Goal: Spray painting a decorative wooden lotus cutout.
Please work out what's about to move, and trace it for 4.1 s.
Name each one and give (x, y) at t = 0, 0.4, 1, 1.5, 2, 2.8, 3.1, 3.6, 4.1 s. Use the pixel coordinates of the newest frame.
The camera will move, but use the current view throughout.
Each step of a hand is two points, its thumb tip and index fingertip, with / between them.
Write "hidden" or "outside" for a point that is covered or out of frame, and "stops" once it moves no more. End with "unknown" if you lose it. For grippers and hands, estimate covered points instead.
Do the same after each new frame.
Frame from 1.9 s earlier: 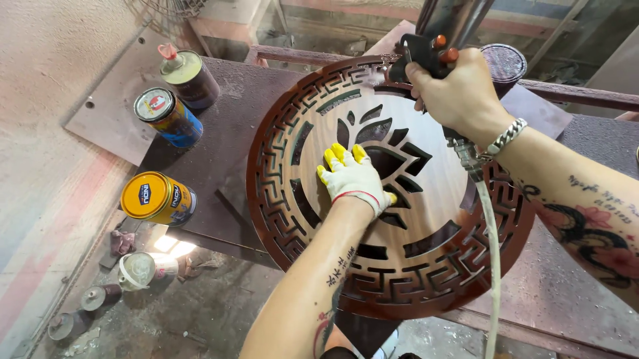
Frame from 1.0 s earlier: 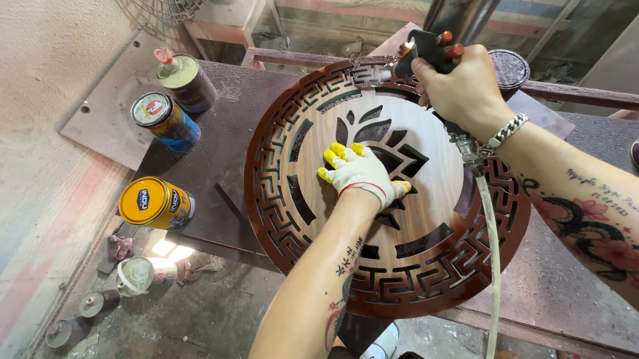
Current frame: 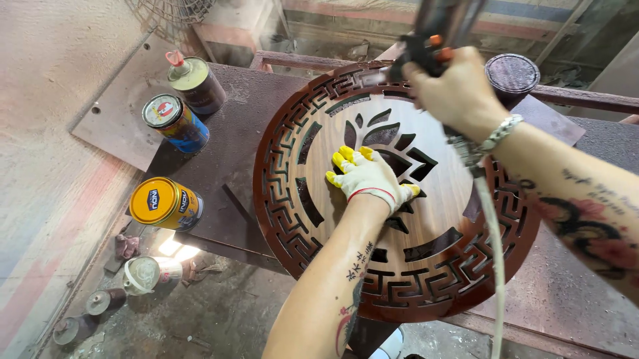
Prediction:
spray gun with metal cup and hose: (423, 55) (475, 47) (393, 68) (361, 82) (374, 66) (373, 79) (388, 66) (359, 58) (352, 61)
round wooden lotus cutout: (393, 186) (393, 185) (392, 185) (394, 186) (393, 185) (393, 183) (384, 172) (386, 163) (389, 162)
dark paint-coated can: (510, 80) (510, 80) (510, 80) (510, 80) (510, 80) (510, 80) (517, 118) (526, 138) (542, 152)
small paint-coated blue tin: hidden (441, 67) (441, 67) (441, 67) (441, 67) (441, 67) (461, 80) (471, 90) (493, 105)
dark-handled screwdriver: hidden hidden (472, 72) (472, 72) (472, 72) (472, 72) (487, 89) (491, 85) (507, 96)
left hand: (416, 190)/(361, 150) (415, 189)/(361, 147) (412, 190)/(360, 147) (410, 190)/(366, 145) (410, 192)/(362, 144) (407, 189)/(361, 142) (391, 181)/(357, 137) (424, 166)/(356, 142) (418, 174)/(359, 138)
right hand: (411, 72)/(416, 77) (461, 61)/(464, 80) (383, 82)/(385, 96) (346, 97)/(353, 114) (367, 86)/(371, 82) (366, 101)/(365, 110) (380, 88)/(382, 98) (351, 77)/(354, 88) (343, 82)/(345, 84)

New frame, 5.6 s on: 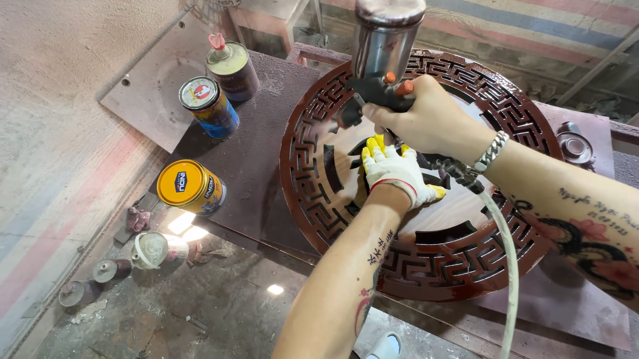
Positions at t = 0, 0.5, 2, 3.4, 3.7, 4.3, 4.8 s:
spray gun with metal cup and hose: (379, 93) (407, 73) (428, 57) (435, 51) (436, 52) (430, 59) (439, 63)
round wooden lotus cutout: (419, 170) (418, 167) (425, 154) (435, 144) (436, 145) (449, 145) (456, 148)
paint-stained rectangular turntable board: (447, 199) (448, 207) (452, 217) (462, 219) (460, 221) (462, 227) (451, 233)
dark paint-coated can: hidden hidden (562, 308) (530, 321) (512, 326) (480, 331) (443, 329)
small paint-coated blue tin: (573, 150) (579, 156) hidden (575, 264) (569, 274) (555, 298) (526, 312)
dark-handled screwdriver: (573, 132) (582, 144) hidden (593, 300) (586, 310) (571, 334) (543, 352)
left hand: (439, 189)/(408, 142) (430, 194)/(415, 137) (440, 177)/(423, 129) (458, 168)/(436, 120) (451, 172)/(434, 125) (449, 174)/(436, 128) (444, 177)/(443, 138)
right hand: (373, 113)/(380, 131) (397, 94)/(398, 101) (414, 76)/(415, 85) (424, 69)/(424, 84) (424, 69)/(421, 77) (420, 77)/(422, 90) (427, 80)/(424, 87)

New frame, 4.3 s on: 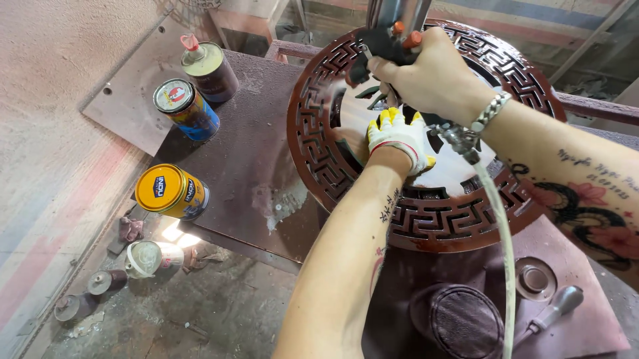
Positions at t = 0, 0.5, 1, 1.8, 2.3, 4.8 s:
spray gun with metal cup and hose: (386, 45) (396, 48) (402, 45) (411, 51) (419, 53) (613, 328)
round wooden lotus cutout: (425, 132) (432, 134) (433, 136) (439, 135) (437, 130) (434, 226)
paint-stained rectangular turntable board: (444, 214) (434, 222) (419, 225) (406, 224) (394, 223) (377, 256)
dark paint-coated can: (459, 319) (421, 321) (387, 317) hidden hidden (287, 246)
small paint-coated blue tin: (531, 279) (502, 297) (467, 310) (432, 307) (408, 301) (362, 285)
dark-handled screwdriver: (549, 315) (521, 337) (498, 345) (444, 351) (412, 347) (350, 333)
left hand: (428, 161)/(412, 116) (422, 165)/(419, 125) (468, 148)/(426, 115) (450, 156)/(427, 131) (445, 162)/(435, 130) (285, 337)/(292, 324)
right hand: (378, 63)/(382, 77) (386, 66)/(385, 74) (392, 62)/(395, 72) (399, 69)/(399, 76) (408, 69)/(408, 82) outside

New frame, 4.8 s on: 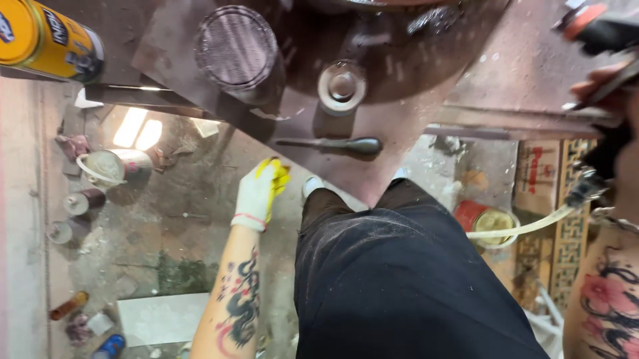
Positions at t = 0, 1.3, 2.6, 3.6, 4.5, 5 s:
spray gun with metal cup and hose: (611, 35) (588, 27) (588, 27) (551, 8) outside outside
round wooden lotus cutout: (404, 2) (404, 2) (404, 2) (404, 2) outside outside
paint-stained rectangular turntable board: (349, 55) (349, 55) (349, 55) (328, 38) outside outside
dark paint-coated can: (240, 55) (240, 55) (240, 55) (240, 55) outside outside
small paint-coated blue tin: (341, 88) (341, 88) (341, 88) (341, 88) (228, 21) (229, 27)
dark-handled screwdriver: (337, 145) (337, 145) (337, 145) (337, 145) (221, 81) (217, 81)
left hand: (272, 168)/(276, 158) (278, 237)/(281, 229) (264, 278)/(264, 267) (294, 176)/(288, 167) (225, 138)/(219, 126) (218, 135)/(198, 124)
right hand: outside/(597, 80) (476, 240)/(442, 235) (443, 187)/(470, 183) (523, 68)/(538, 56) unknown

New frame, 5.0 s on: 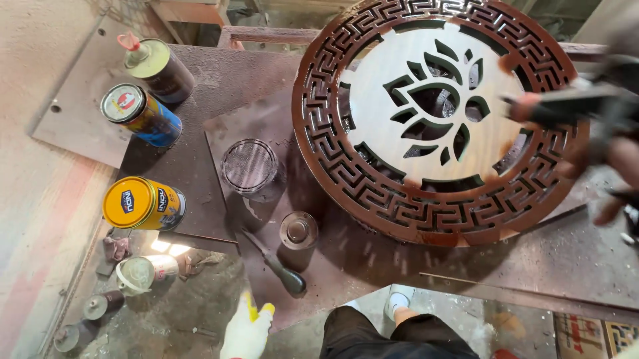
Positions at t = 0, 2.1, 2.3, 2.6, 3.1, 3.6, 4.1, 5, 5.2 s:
spray gun with metal cup and hose: (599, 105) (524, 18) (501, 52) (510, 25) (512, 48) (556, 70) (608, 73) (536, 61) (537, 61)
round wooden lotus cutout: (436, 108) hidden (433, 128) (441, 127) (441, 134) (434, 130) (433, 134) (437, 151) (441, 154)
paint-stained rectangular turntable board: (369, 184) hidden (369, 188) (374, 180) (377, 181) (370, 177) (361, 163) (396, 177) (402, 174)
dark paint-coated can: (253, 172) hidden (251, 168) (254, 145) (256, 133) (249, 124) (258, 80) (373, 67) (380, 63)
small paint-coated blue tin: (299, 234) hidden (291, 234) (282, 214) (277, 203) (266, 193) (257, 154) (334, 132) (336, 125)
dark-handled screwdriver: (279, 269) hidden (273, 265) (260, 246) (253, 230) (241, 220) (231, 175) (309, 147) (308, 141)
right hand: (613, 159)/(595, 144) (492, 50)/(496, 68) (478, 89)/(486, 99) (483, 57)/(485, 68) (488, 87)/(489, 72) (530, 101)/(525, 88) (563, 93)/(541, 118) (506, 84)/(505, 89) (500, 87)/(500, 90)

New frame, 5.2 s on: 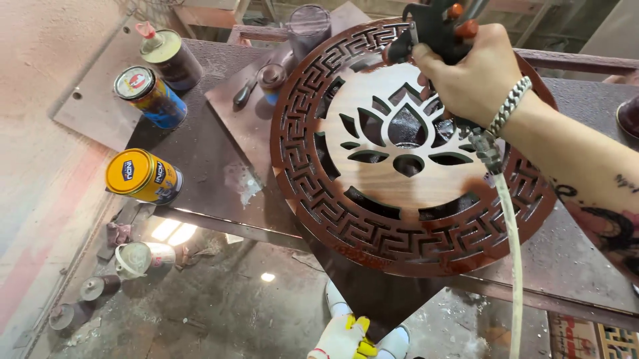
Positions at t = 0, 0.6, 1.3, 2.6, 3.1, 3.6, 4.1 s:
spray gun with metal cup and hose: (439, 28) (403, 70) (391, 61) (417, 89) (390, 88) (371, 92) (358, 109)
round wooden lotus cutout: (409, 140) (416, 145) (421, 143) (414, 126) (401, 136) (390, 143) (383, 142)
paint-stained rectangular turntable board: (374, 160) (380, 158) (382, 160) (376, 149) (378, 143) (376, 145) (373, 141)
dark paint-coated can: (310, 30) (315, 26) (315, 26) (291, 32) (321, 23) hidden hidden
small paint-coated blue tin: (273, 81) (276, 75) (276, 75) (259, 85) (275, 53) (298, 39) hidden
dark-handled screwdriver: (246, 92) (250, 83) (250, 83) (232, 95) (253, 63) (279, 45) (309, 27)
left hand: (363, 325)/(365, 323) (347, 319)/(347, 326) (371, 324)/(374, 327) (377, 309)/(382, 323) (303, 295)/(310, 298) (259, 273)/(262, 271) (225, 249)/(223, 248)
right hand: (418, 54)/(421, 58) (390, 88)/(390, 91) (380, 83)/(381, 94) (411, 117)/(423, 116) (382, 112)/(391, 130) (365, 116)/(373, 128) (358, 131)/(363, 136)

